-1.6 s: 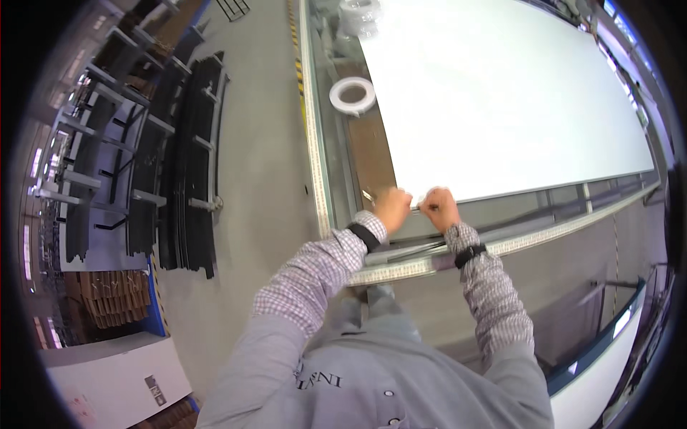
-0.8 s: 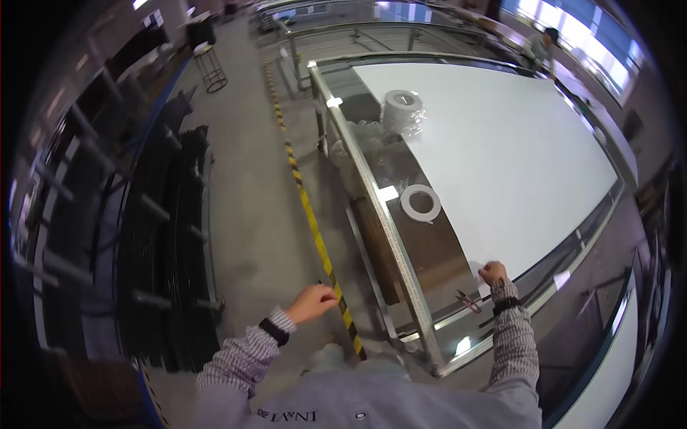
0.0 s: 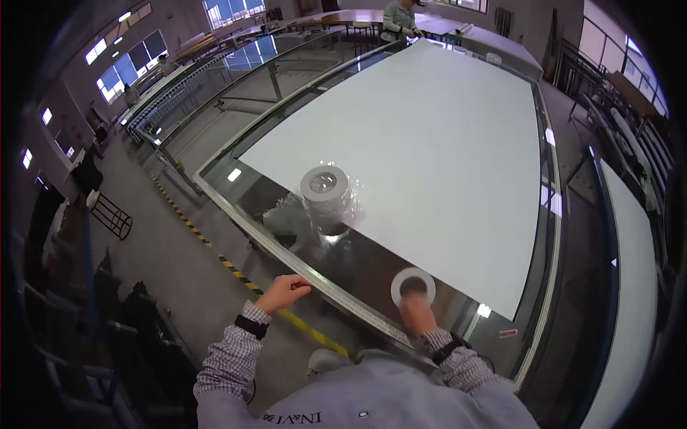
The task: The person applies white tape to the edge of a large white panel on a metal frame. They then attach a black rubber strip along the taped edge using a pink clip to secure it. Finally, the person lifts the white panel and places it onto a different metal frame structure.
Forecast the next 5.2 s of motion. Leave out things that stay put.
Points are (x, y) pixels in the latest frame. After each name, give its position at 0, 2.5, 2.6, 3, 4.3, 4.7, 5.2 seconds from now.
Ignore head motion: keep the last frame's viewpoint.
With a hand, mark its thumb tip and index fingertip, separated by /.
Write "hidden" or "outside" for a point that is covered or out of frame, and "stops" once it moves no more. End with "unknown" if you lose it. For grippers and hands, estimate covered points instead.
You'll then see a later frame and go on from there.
large white panel: (429, 156) (408, 159) (406, 158) (405, 159) (378, 152) (380, 145) (379, 144)
single white tape roll: (413, 287) (387, 307) stops
left hand: (309, 289)/(309, 287) (260, 222)/(264, 223) (260, 222)/(263, 222) (257, 219)/(259, 220) (245, 171)/(239, 168) (239, 170)/(233, 168) (235, 166)/(232, 169)
right hand: (401, 314)/(406, 306) (486, 322)/(499, 329) (486, 321)/(496, 329) (502, 316)/(501, 322) (532, 303)/(538, 299) (529, 304)/(531, 305) (526, 309)/(530, 310)

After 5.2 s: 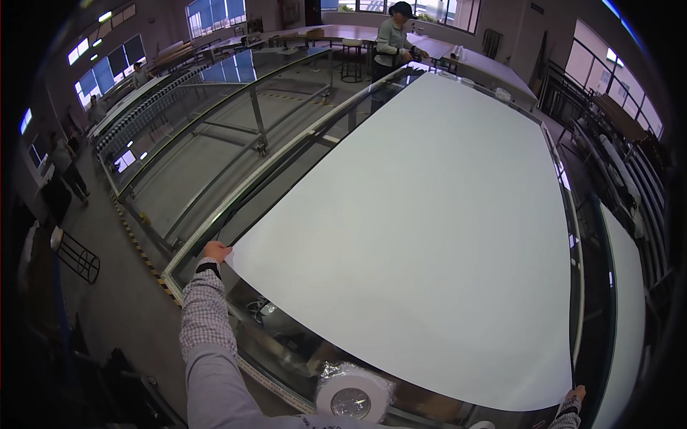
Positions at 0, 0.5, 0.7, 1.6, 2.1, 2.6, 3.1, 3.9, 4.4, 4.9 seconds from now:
large white panel: (435, 220) (433, 222) (434, 220) (420, 211) (421, 215) (421, 223) (476, 216) (467, 237) (427, 246) (333, 185)
left hand: (231, 249)/(226, 253) (228, 244)/(229, 251) (230, 243)/(229, 252) (236, 238)/(235, 244) (237, 235)/(235, 241) (236, 235)/(234, 239) (225, 237)/(222, 242) (230, 231)/(226, 235) (220, 208)/(216, 210) (172, 153)/(171, 157)

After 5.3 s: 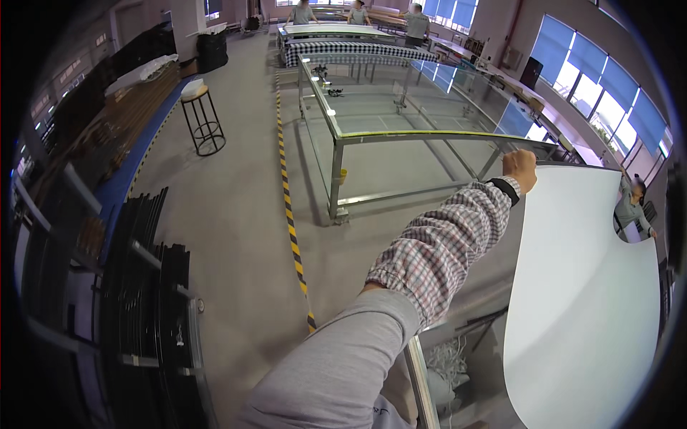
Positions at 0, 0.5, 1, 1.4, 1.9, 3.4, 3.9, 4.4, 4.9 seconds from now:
large white panel: (590, 290) (551, 207) (480, 131) (456, 102) (439, 100) (411, 79) (401, 81) stops
left hand: (532, 168)/(528, 169) (460, 93)/(461, 92) (406, 45)/(407, 46) (385, 44)/(383, 45) (361, 37)/(361, 37) (378, 118)/(388, 114) (375, 89)/(379, 91) (330, 111)/(332, 106) (338, 111)/(341, 106)

